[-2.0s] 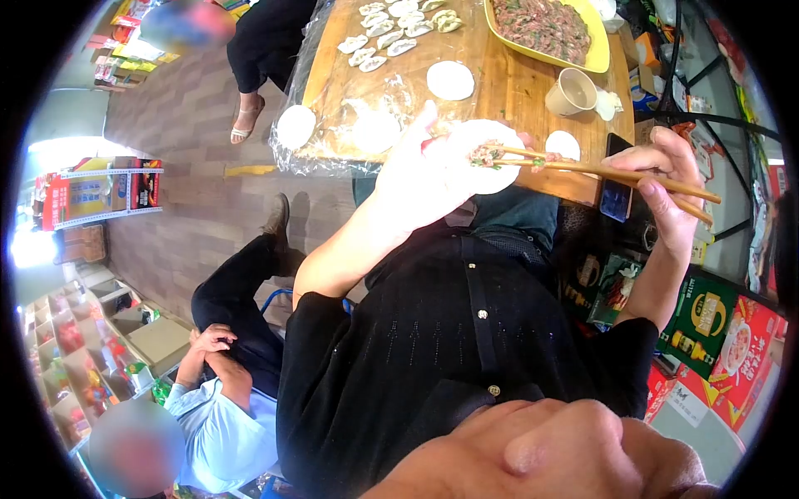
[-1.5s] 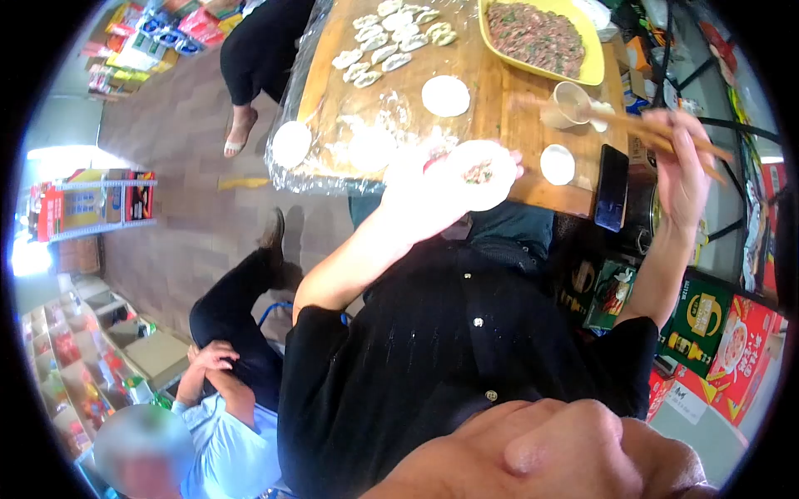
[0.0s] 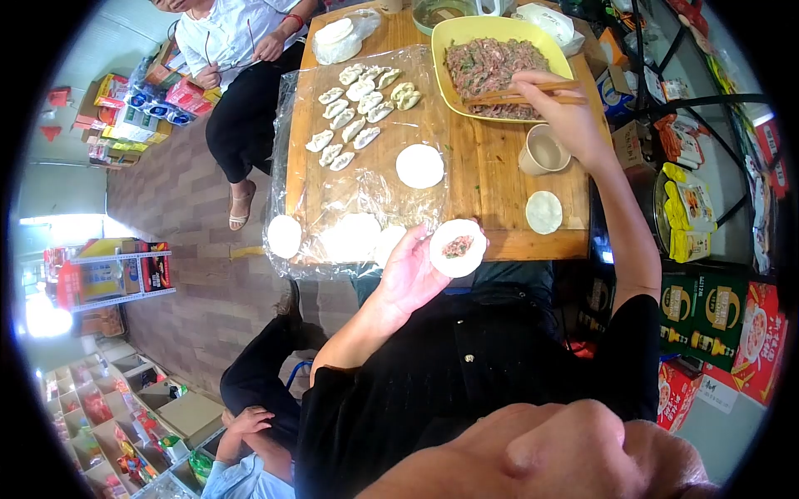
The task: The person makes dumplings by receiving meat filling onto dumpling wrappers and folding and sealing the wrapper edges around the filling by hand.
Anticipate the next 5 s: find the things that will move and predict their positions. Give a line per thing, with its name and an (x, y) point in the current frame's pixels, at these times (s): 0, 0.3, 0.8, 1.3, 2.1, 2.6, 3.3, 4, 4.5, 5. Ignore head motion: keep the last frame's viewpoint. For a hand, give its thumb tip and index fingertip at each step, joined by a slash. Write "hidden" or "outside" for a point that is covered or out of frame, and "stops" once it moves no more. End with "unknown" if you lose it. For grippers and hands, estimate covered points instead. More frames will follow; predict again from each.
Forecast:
pair of wooden chopsticks: (522, 95) (514, 92) (537, 97) (562, 98) (581, 221) (540, 197) (609, 100) (593, 100) stops
round white dumpling wrapper: (457, 247) (460, 256) (444, 245) (442, 227) (453, 242) (449, 242) (454, 247) (509, 291) (497, 312) (517, 288)
left hand: (425, 222)/(472, 225) (427, 233)/(466, 234) (411, 222)/(447, 220) (396, 198)/(447, 197) (395, 204)/(468, 207) (391, 206)/(462, 206) (407, 209)/(474, 214) (489, 263)/(523, 263) (508, 301)/(517, 263) (488, 279)/(494, 240)
right hand: (522, 86)/(516, 81) (513, 86)/(506, 79) (549, 83)/(537, 77) (596, 93)/(580, 84) (638, 221)/(623, 179) (586, 152)/(561, 146) (616, 83)/(607, 77) (546, 230)/(494, 234) (503, 279)/(480, 275) (534, 274)/(507, 264)

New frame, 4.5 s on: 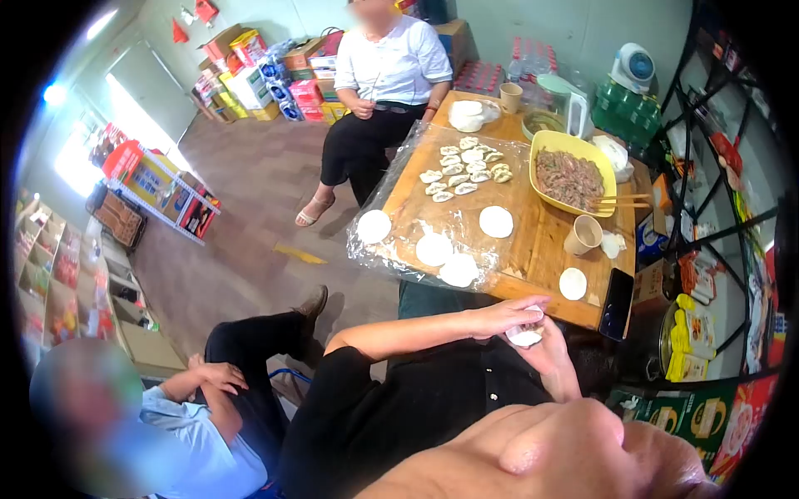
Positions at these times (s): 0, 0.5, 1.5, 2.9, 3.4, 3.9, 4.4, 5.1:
round white dumpling wrapper: (524, 333) (546, 315) (609, 296) (589, 272) (586, 294) (582, 299) (576, 288) (569, 297)
left hand: (540, 314)/(549, 298) (531, 291)/(542, 265) (602, 273)/(612, 254) (574, 323)/(590, 288) (590, 250)/(591, 233) (593, 249)/(586, 235) (573, 259)/(580, 248) (560, 324)/(579, 296)
right hand: (536, 309)/(519, 302) (560, 306)/(543, 295) (637, 290)/(608, 271) (611, 264)/(576, 250) (618, 281)/(584, 266) (612, 284)/(577, 272) (608, 276)/(578, 261) (602, 273)/(569, 261)

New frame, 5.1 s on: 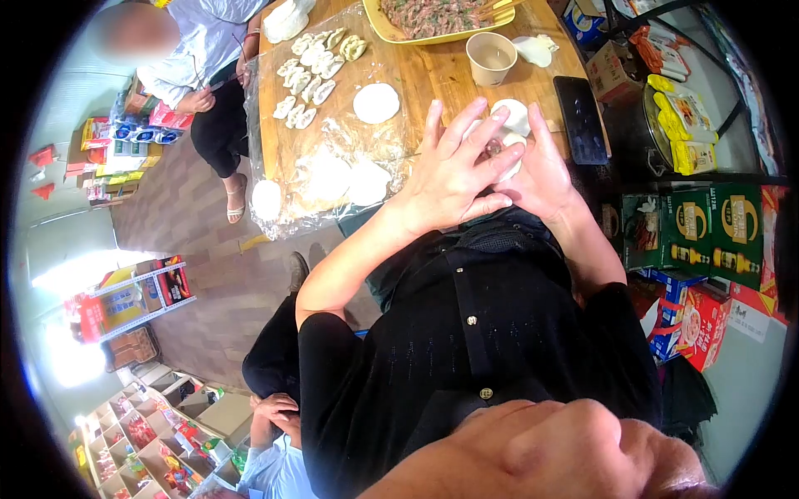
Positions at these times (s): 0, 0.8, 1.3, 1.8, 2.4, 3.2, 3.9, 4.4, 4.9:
round white dumpling wrapper: (504, 157) (473, 154) (457, 167) (450, 178) (445, 179) (450, 186) (449, 180) (442, 176) (456, 179)
left hand: (509, 202)/(516, 152) (463, 201)/(500, 206) (459, 219)/(489, 226) (454, 226)/(481, 238) (444, 230)/(470, 251) (451, 231)/(477, 246) (442, 177)/(397, 129) (453, 179)/(414, 130) (450, 182)/(435, 130)
right hand: (536, 104)/(478, 111) (509, 101)/(446, 130) (490, 111)/(431, 144) (477, 123)/(421, 157) (477, 117)/(411, 152) (479, 125)/(417, 159) (444, 201)/(418, 177) (462, 179)/(429, 159) (458, 190)/(432, 175)

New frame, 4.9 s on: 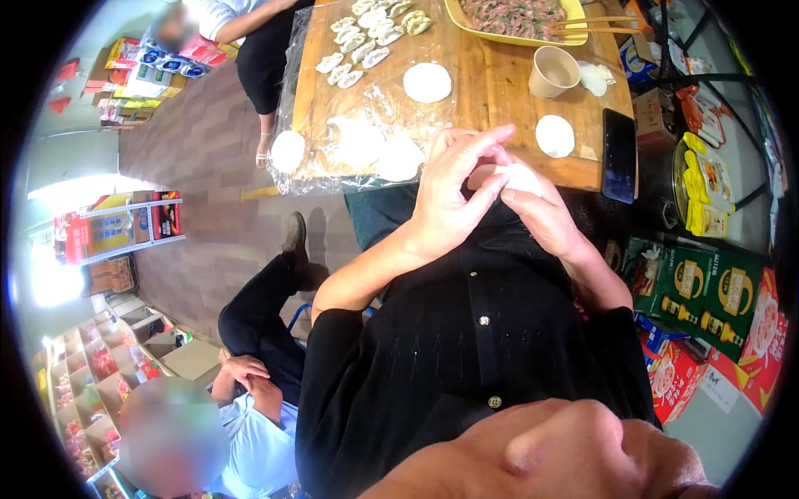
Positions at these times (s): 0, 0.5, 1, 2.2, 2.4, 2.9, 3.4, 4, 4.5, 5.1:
round white dumpling wrapper: (506, 178) (470, 180) (395, 174) (394, 172) (394, 171) (377, 186) (375, 181) (380, 175) (385, 190) (380, 191)
left hand: (497, 180)/(503, 125) (463, 184)/(439, 116) (404, 179)/(364, 119) (389, 170)/(351, 123) (390, 169)/(347, 134) (382, 189)/(384, 143) (364, 186)/(368, 162) (361, 182)/(361, 152) (388, 188)/(379, 152) (387, 191)/(375, 146)
right hand: (505, 190)/(480, 168) (469, 192)/(469, 168) (431, 171)/(426, 160) (431, 164)/(420, 159) (428, 165)/(422, 156) (398, 176)/(387, 164) (398, 180)/(396, 126) (402, 179)/(407, 118) (411, 185)/(410, 130) (407, 190)/(406, 139)

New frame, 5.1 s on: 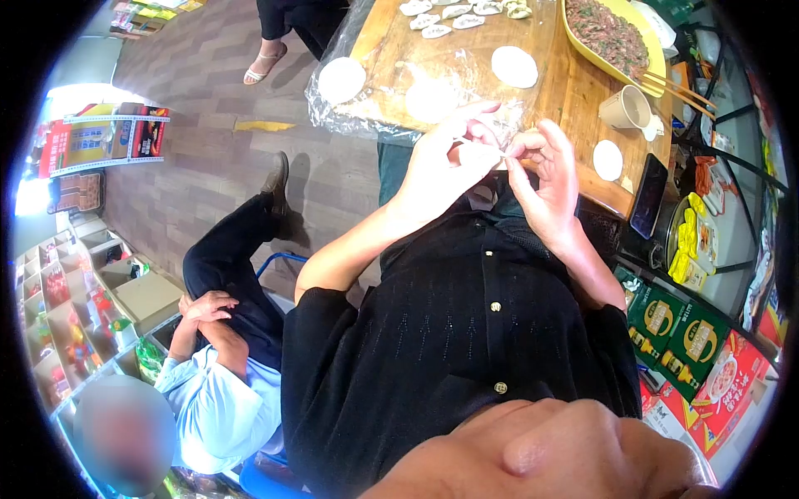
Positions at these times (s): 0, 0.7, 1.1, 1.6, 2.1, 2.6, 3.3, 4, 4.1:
left hand: (494, 160)/(496, 109) (492, 162)/(484, 104) (493, 158)/(479, 97) (488, 155)/(473, 97) (488, 162)/(477, 103) (484, 164)/(472, 106) (483, 170)/(464, 112) (471, 167)/(473, 123) (472, 170)/(480, 135)
right hand: (506, 165)/(534, 117) (506, 161)/(540, 111) (503, 164)/(534, 114) (502, 167)/(532, 115) (502, 164)/(532, 112) (494, 169)/(522, 116) (501, 175)/(522, 117) (495, 165)/(485, 139) (494, 167)/(486, 147)

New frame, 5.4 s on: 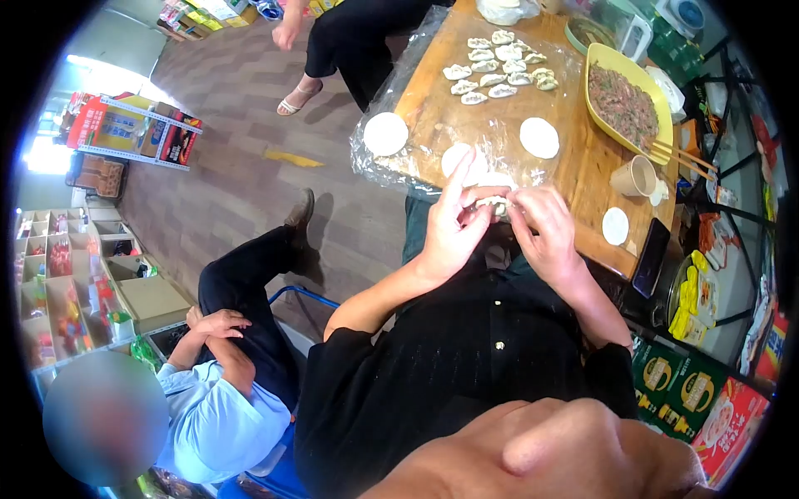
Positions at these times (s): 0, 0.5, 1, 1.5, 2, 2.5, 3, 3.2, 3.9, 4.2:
round white dumpling wrapper: (494, 206) (489, 211) (499, 233) (531, 152) (558, 97) (559, 98) stops
left hand: (488, 208)/(464, 152) (491, 216)/(474, 159) (497, 232)/(485, 179) (534, 156)/(534, 115) (556, 94)/(561, 73) (554, 97)/(570, 80) (557, 105)/(576, 78) (556, 104)/(577, 80) (566, 161)/(577, 133) (522, 225)/(532, 199)
right hand: (511, 212)/(515, 192) (507, 214)/(507, 195) (531, 238)/(540, 221) (586, 228)/(590, 214) (592, 223)/(595, 212) (593, 224)/(595, 213) (594, 224)/(594, 212) (594, 224)/(593, 213) (591, 227)/(588, 217) (587, 237)/(583, 228)

